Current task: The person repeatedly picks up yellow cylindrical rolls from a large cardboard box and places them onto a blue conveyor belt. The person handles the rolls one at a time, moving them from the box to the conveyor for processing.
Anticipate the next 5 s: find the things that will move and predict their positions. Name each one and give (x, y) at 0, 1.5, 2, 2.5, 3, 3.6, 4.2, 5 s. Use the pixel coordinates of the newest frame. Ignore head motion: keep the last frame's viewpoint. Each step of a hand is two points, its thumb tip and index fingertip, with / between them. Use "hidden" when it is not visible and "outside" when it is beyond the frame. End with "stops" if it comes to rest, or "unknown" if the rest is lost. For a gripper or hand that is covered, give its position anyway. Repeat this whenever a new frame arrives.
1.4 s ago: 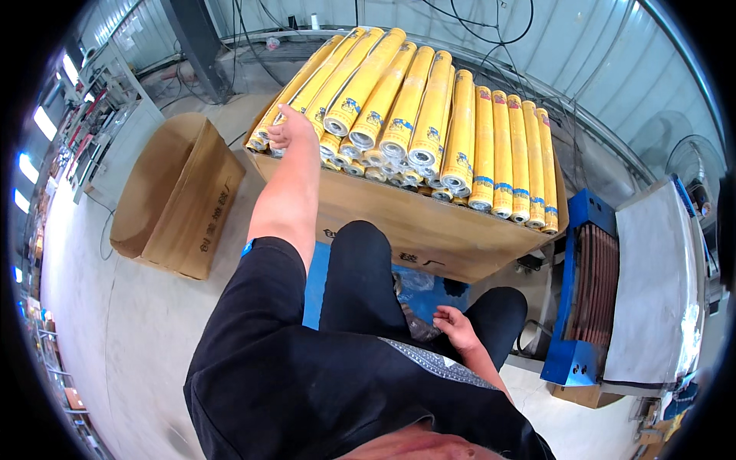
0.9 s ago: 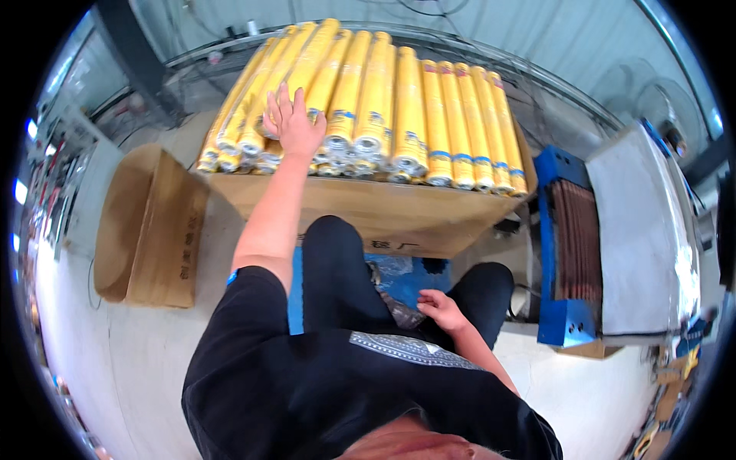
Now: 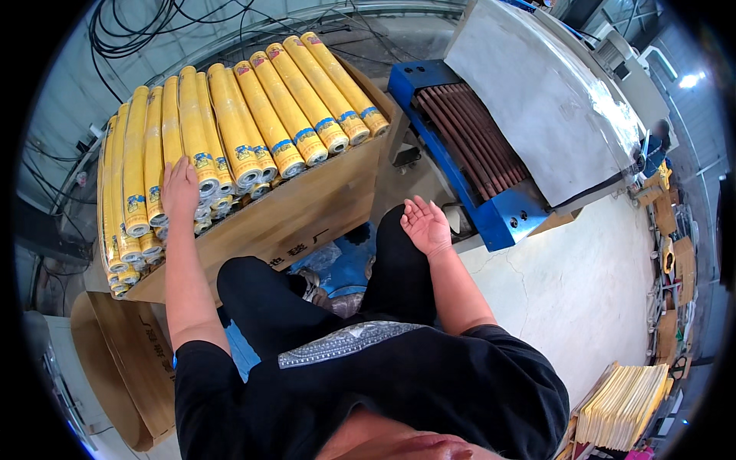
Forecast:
yellow wrapped roll: hidden hidden hidden (489, 147) (489, 147) (456, 156) (402, 242) (279, 318)
yellow wrapped roll: hidden hidden hidden hidden hidden hidden (495, 151) (434, 165)
right hand: (431, 202)/(418, 199) (433, 200)/(417, 196) (433, 201)/(417, 196) (435, 200)/(418, 196) (452, 190)/(426, 186) (433, 161)/(424, 158) (380, 294)/(357, 273) (400, 194)/(397, 182)

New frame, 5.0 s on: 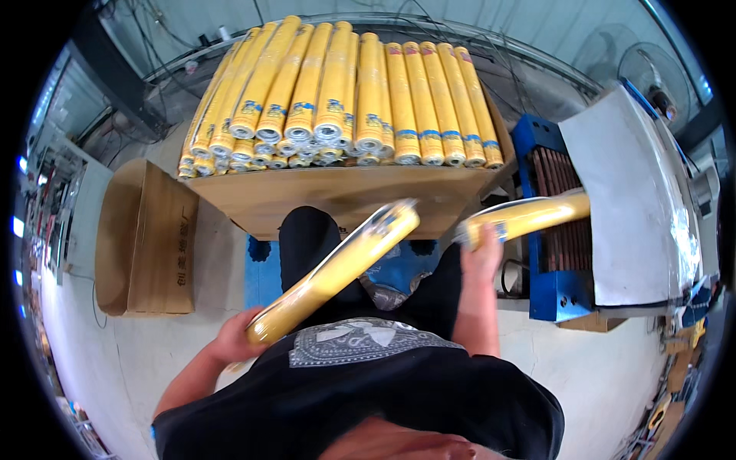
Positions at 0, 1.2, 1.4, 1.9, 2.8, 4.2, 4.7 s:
yellow wrapped roll: (336, 273) (292, 63) (297, 62) (294, 71) stops
yellow wrapped roll: (531, 215) (357, 73) stops
left hand: (269, 346)/(265, 311) (283, 95)/(278, 78) (298, 109)/(285, 82) (301, 113)/(290, 95) (341, 119)/(336, 107) stops
right hand: (488, 226)/(489, 215) (345, 126)/(373, 103) (350, 144)/(377, 120) (395, 235)/(410, 211) (408, 259)/(417, 246) (405, 263)/(412, 253) (474, 235)/(465, 230)

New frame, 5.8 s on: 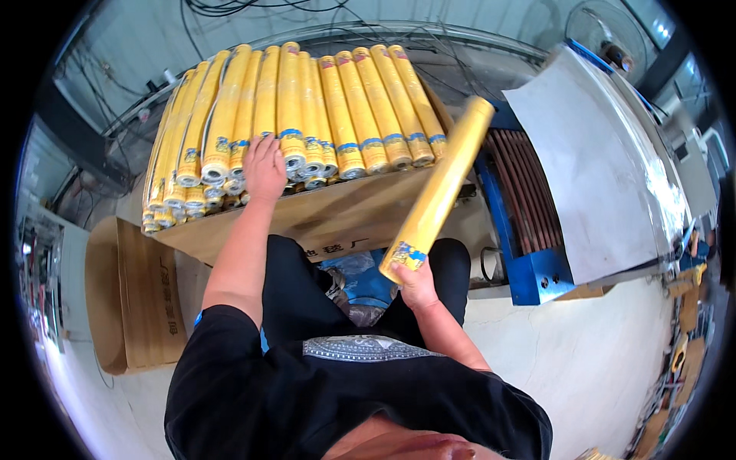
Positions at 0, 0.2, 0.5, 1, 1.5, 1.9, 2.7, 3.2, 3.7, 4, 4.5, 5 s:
yellow wrapped roll: (443, 186) (365, 126) (326, 98) (327, 106) stops
right hand: (395, 261)/(406, 241) (361, 211)/(374, 189) (328, 166)/(347, 138) (461, 233)/(453, 226) (482, 231)/(462, 221) stops

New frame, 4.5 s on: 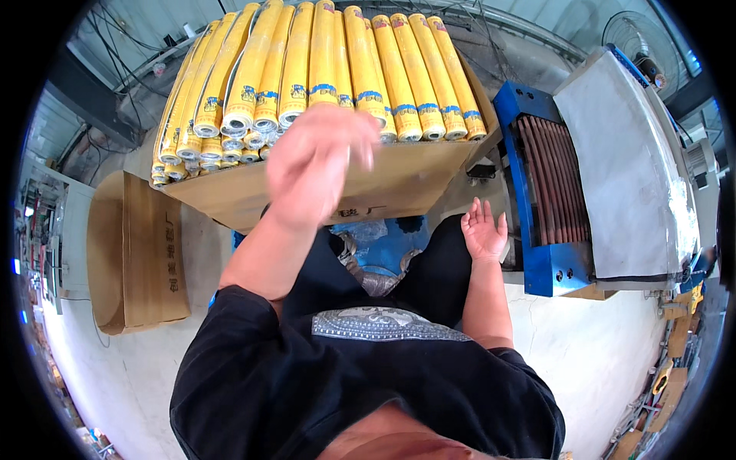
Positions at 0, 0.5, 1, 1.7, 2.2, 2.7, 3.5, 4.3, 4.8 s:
yellow wrapped roll: hidden hidden hidden hidden hidden (531, 212) (564, 196) (433, 52) (381, 65)
left hand: (342, 155)/(350, 147) outside outside/(321, 457) outside/(309, 456) outside (465, 400)/(432, 418) (353, 259)/(362, 253) (367, 257)/(373, 248) (370, 256)/(373, 247)
right hand: (505, 214)/(486, 201) (506, 216)/(487, 203) (506, 217)/(486, 203) (507, 217)/(487, 204) (506, 216)/(488, 204) (506, 216)/(487, 203) (547, 200)/(533, 186) (416, 122)/(433, 104) (403, 151)/(416, 113)

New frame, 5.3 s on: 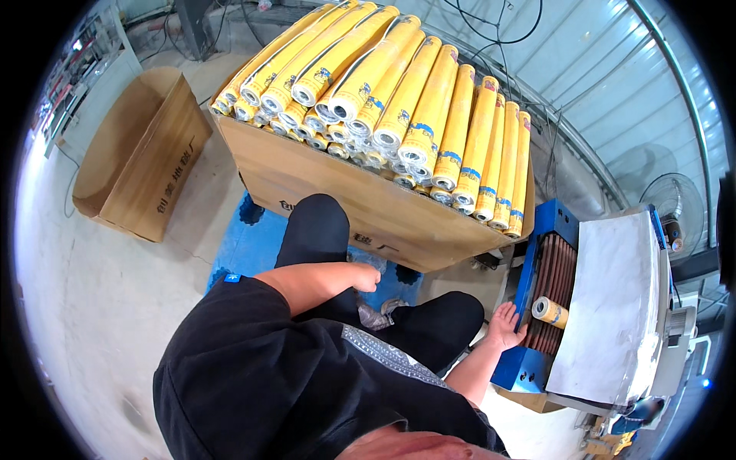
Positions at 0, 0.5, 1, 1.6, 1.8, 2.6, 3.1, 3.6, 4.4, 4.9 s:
yellow wrapped roll: (553, 313) (554, 307) (535, 197) (502, 148) (501, 148) (493, 146) stops
right hand: (529, 324)/(521, 311) (537, 295)/(530, 288) (483, 233)/(491, 229) (482, 191)/(506, 186) (491, 170)/(510, 169) (490, 206)/(510, 201) (499, 295)/(496, 289) (504, 301)/(498, 291) stops

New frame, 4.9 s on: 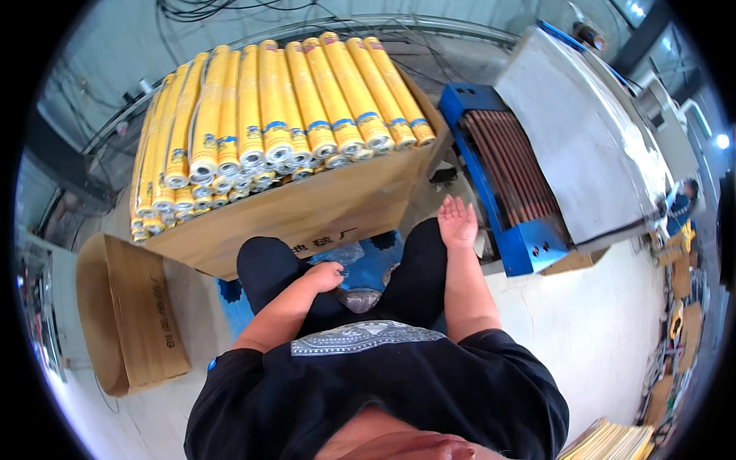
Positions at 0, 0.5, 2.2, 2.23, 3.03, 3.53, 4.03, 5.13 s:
yellow wrapped roll: hidden hidden hidden hidden (531, 181) (531, 181) (455, 180) (304, 95)
right hand: (471, 203)/(457, 198) (469, 203)/(457, 198) (469, 204)/(455, 198) (469, 204)/(455, 198) (470, 204)/(457, 199) (502, 206)/(482, 198) (410, 209)/(412, 200) (458, 185)/(459, 182)

